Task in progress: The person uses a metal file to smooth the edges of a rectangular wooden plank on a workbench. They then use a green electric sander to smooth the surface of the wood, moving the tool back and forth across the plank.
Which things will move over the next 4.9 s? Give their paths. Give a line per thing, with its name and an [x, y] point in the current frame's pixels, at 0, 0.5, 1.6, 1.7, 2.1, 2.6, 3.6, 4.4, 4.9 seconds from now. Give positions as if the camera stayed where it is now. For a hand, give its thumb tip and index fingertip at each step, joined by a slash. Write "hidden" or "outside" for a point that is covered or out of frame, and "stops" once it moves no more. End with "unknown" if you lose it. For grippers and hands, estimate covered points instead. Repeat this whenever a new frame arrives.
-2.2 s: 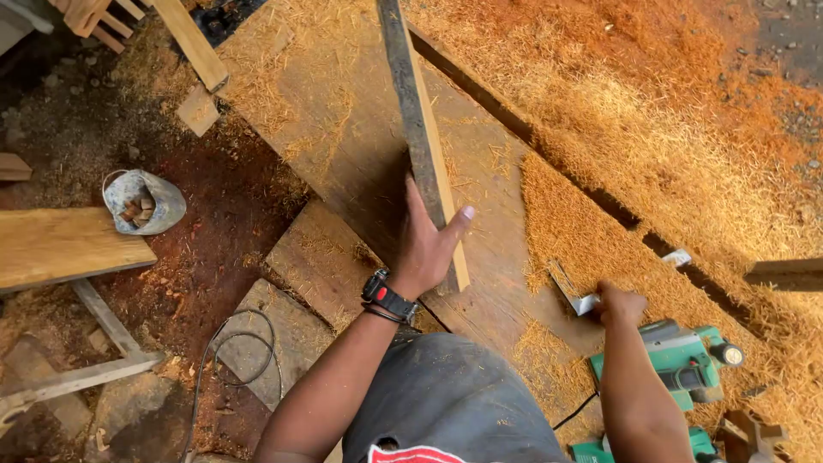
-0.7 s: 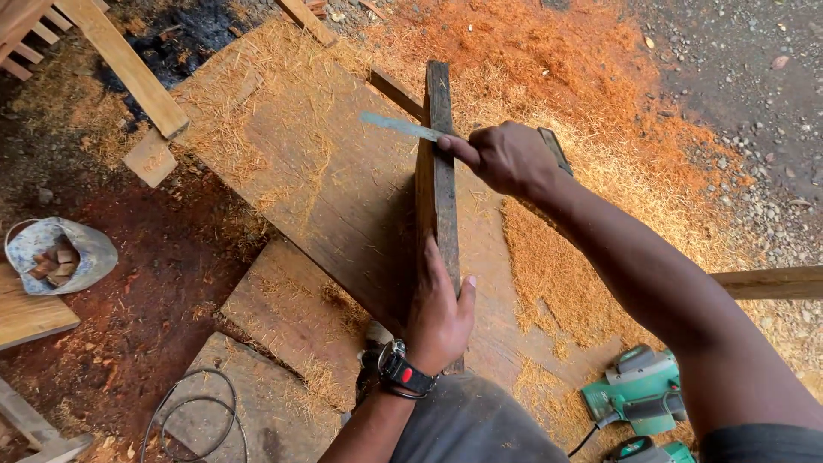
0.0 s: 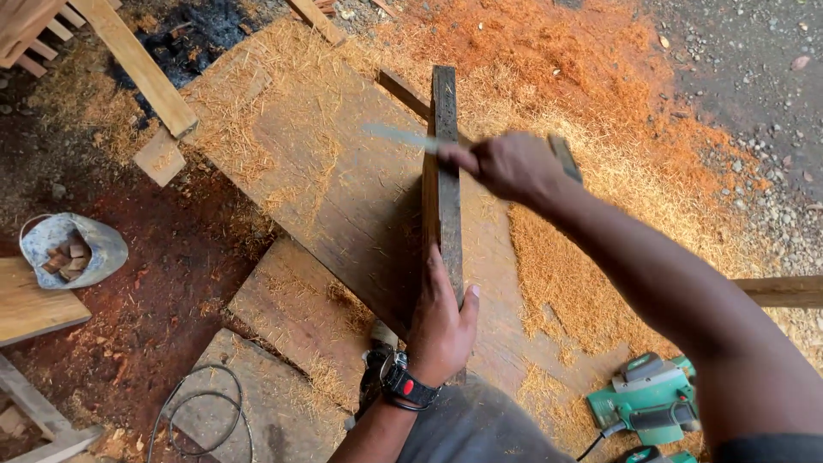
metal try square: [431, 144] [419, 105] [422, 116] [427, 173] [426, 149] [461, 99] [493, 159] [490, 204] [517, 219]
right hand: [450, 149]/[493, 186] [430, 112]/[480, 145] [437, 118]/[490, 144] [441, 175]/[482, 189] [438, 153]/[485, 166] [476, 106]/[498, 125] [521, 171]/[506, 155] [524, 214]/[500, 199] [549, 241]/[523, 218]

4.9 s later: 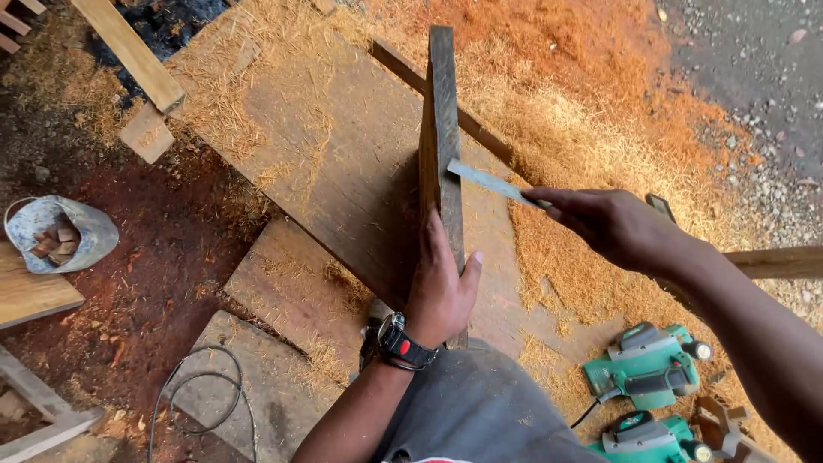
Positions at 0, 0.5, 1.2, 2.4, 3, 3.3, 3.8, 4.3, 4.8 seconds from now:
wooden board: [441, 167] [439, 174] [437, 173] [436, 179] [439, 182] [443, 169] [441, 169] [438, 191] [438, 193]
metal try square: [521, 195] [539, 133] [493, 61] [494, 55] [497, 59] [533, 64] [559, 261] [528, 312] [541, 357]
left hand: [477, 257]/[432, 211] [470, 257]/[426, 212] [467, 257]/[424, 211] [466, 260]/[422, 214] [471, 263]/[425, 216] [475, 251]/[424, 206] [495, 319]/[427, 232] [473, 325]/[425, 257] [466, 321]/[424, 255]
right hand: [554, 217]/[527, 194] [537, 150]/[515, 138] [512, 126]/[490, 112] [500, 83]/[491, 77] [487, 76]/[475, 76] [509, 81]/[500, 69] [551, 270]/[525, 248] [563, 280]/[541, 261] [569, 325]/[533, 297]

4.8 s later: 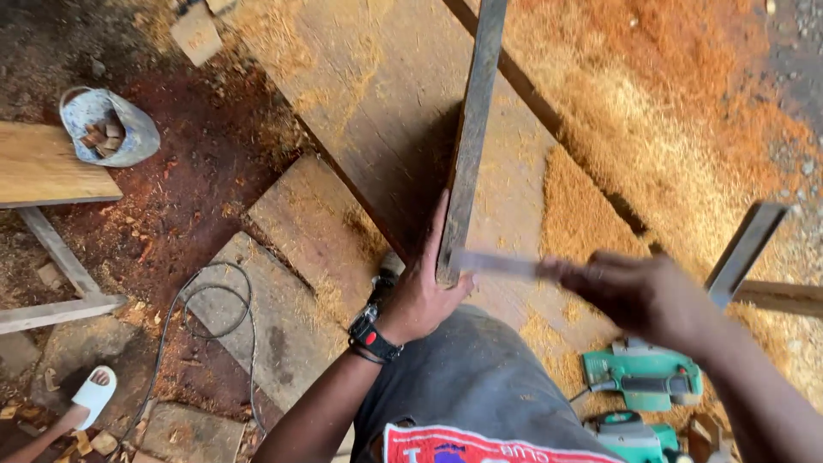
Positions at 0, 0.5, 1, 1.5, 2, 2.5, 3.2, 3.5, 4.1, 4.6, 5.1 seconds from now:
wooden board: [471, 135] [471, 142] [467, 148] [469, 136] [471, 135] [496, 145] [492, 154] [497, 152] [512, 152] [538, 155] [545, 172]
metal try square: [540, 270] [556, 274] [555, 271] [550, 288] [548, 335] stops
left hand: [472, 275]/[443, 197] [472, 279]/[443, 199] [472, 275]/[440, 198] [482, 265]/[449, 191] [453, 236]/[450, 189] [471, 264]/[475, 231] [478, 269]/[482, 236] [480, 268]/[485, 235] [496, 271]/[500, 244] [460, 249]/[459, 237] [438, 215]/[430, 234]
right hand: [578, 298]/[547, 262] [580, 306]/[565, 267] [584, 303]/[566, 266] [545, 300]/[559, 284] [542, 278]/[555, 268] [491, 249]/[513, 200] [496, 245]/[519, 195] [497, 245]/[521, 194] [521, 250]/[539, 202] [549, 264]/[596, 224] [577, 259]/[625, 228]

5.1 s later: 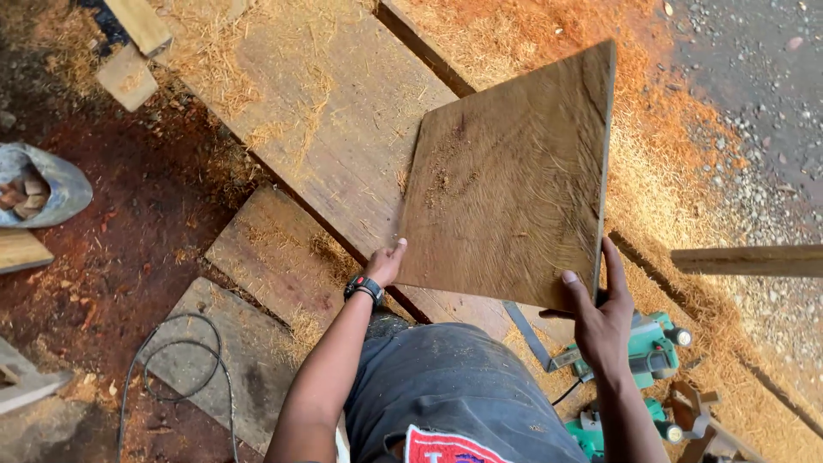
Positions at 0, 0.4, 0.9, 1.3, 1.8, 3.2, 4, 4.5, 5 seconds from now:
wooden board: [508, 186] [489, 216] [455, 235] [444, 234] [439, 234] [375, 200] [416, 99] [490, 19] outside
metal try square: [530, 334] [530, 334] [530, 334] [530, 334] [530, 334] [515, 316] [497, 258] [435, 268] [542, 211]
left hand: [409, 237]/[403, 257] [382, 200]/[368, 231] [370, 196]/[347, 231] [362, 195]/[345, 230] [360, 188]/[342, 229] [244, 167]/[266, 196] outside/[269, 4] outside outside
right hand: [555, 272]/[593, 236] [542, 311]/[574, 292] [493, 325]/[486, 336] [485, 329]/[480, 344] [475, 336]/[471, 349] [549, 339]/[575, 362] [539, 280]/[542, 274] [460, 285]/[460, 291] [538, 246]/[529, 250]

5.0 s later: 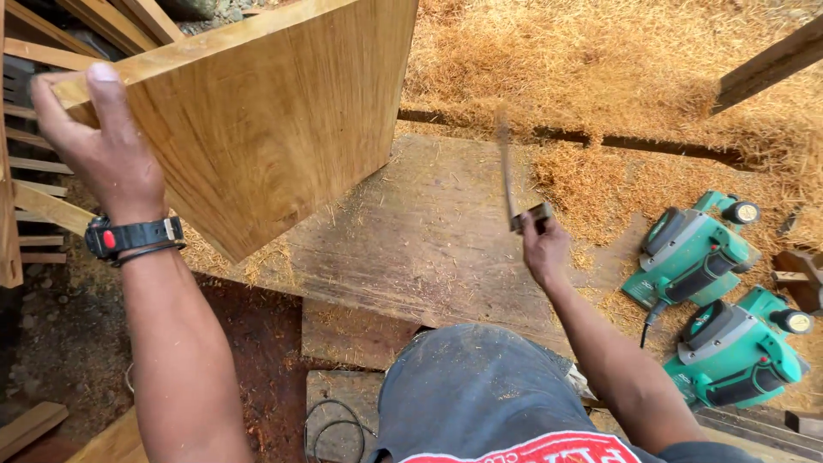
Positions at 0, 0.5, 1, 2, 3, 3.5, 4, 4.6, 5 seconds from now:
wooden board: [264, 116] [279, 232] [308, 320] [302, 310] [312, 317] [326, 333] [373, 341] [401, 316] [370, 273]
metal try square: [507, 180] [468, 246] [406, 216] [393, 152] [396, 133] [612, 161] [535, 227] [564, 223] [564, 223]
left hand: [88, 68]/[89, 93] [134, 369]/[160, 363] [129, 417]/[160, 403] [135, 396]/[171, 380] [148, 411]/[183, 392] [244, 399]/[157, 439] [326, 441]/[337, 448] [403, 380]/[413, 378] [374, 341]/[380, 341]
right hand: [525, 214]/[520, 223] [508, 279]/[509, 264] [453, 229]/[451, 222] [396, 146]/[395, 166] [402, 145]/[407, 161] [630, 181]/[629, 189] [586, 254]/[588, 256] [600, 306]/[586, 316] [599, 369]/[592, 376]

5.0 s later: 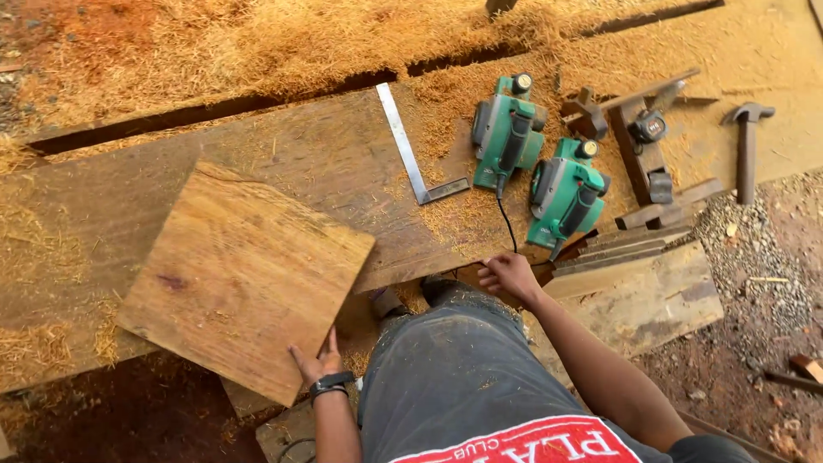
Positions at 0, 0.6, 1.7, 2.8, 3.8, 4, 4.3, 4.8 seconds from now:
wooden board: [244, 280] [218, 255] [223, 254] [85, 273] [207, 265] [205, 259] [194, 256] [213, 266]
green electric planer: [507, 131] [507, 131] [476, 157] [391, 225] [356, 247] [335, 238] [275, 195] [204, 158]
left hand: [281, 345]/[293, 344] [302, 327]/[314, 337] [286, 315]/[298, 309] [17, 344]/[33, 360] [238, 305]/[236, 320] [191, 248]/[152, 256] [190, 232]/[149, 246] [199, 239]/[157, 253]
right hand: [483, 258]/[481, 268] [587, 193]/[599, 186] [475, 162]/[480, 165] [383, 247]/[397, 234] [347, 261]/[369, 252] [328, 257]/[348, 248] [267, 213]/[291, 207] [181, 161]/[209, 160]

